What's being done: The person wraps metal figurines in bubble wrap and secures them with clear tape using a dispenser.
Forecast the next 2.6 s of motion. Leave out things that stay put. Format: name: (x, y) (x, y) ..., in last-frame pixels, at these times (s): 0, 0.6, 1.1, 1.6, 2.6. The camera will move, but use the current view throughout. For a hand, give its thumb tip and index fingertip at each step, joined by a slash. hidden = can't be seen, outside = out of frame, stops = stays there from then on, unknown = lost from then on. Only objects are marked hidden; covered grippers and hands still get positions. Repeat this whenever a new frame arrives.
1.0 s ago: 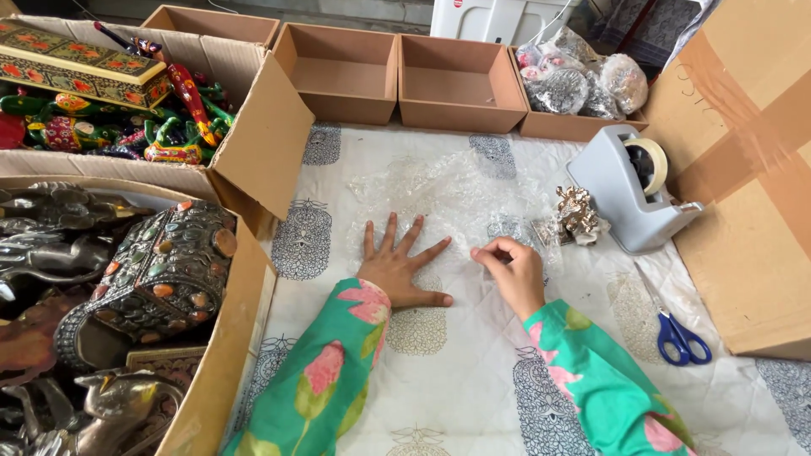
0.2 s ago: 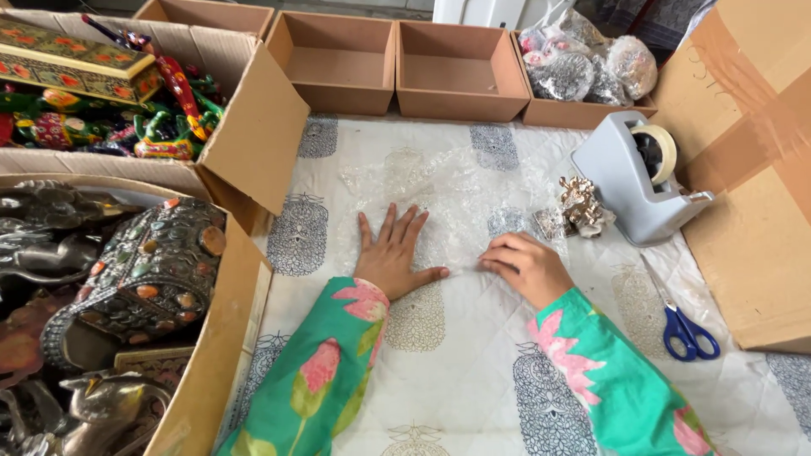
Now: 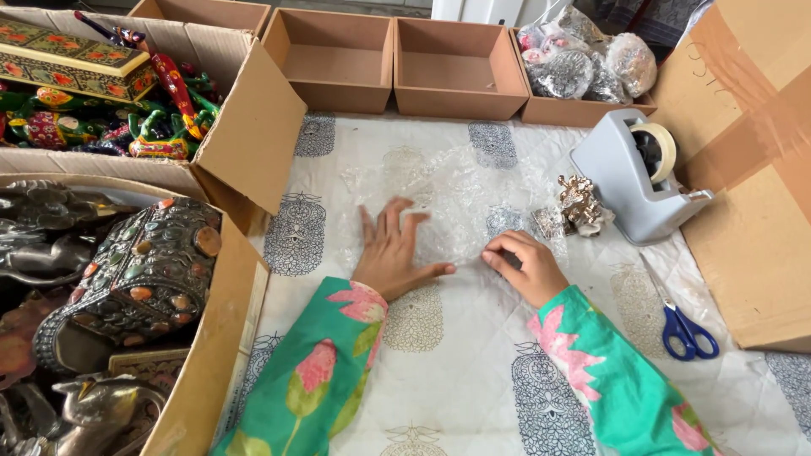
clear bubble wrap sheet: (446, 209) (438, 221) (436, 222) (443, 227) (446, 228)
left hand: (452, 273)/(423, 212) (462, 262)/(450, 247) (447, 260)/(480, 241) (453, 253)/(457, 245) (444, 271)/(454, 201)
right hand: (485, 260)/(487, 256) (483, 254)/(484, 253) (491, 244)/(486, 249) (496, 239)/(494, 241) (491, 264)/(486, 238)

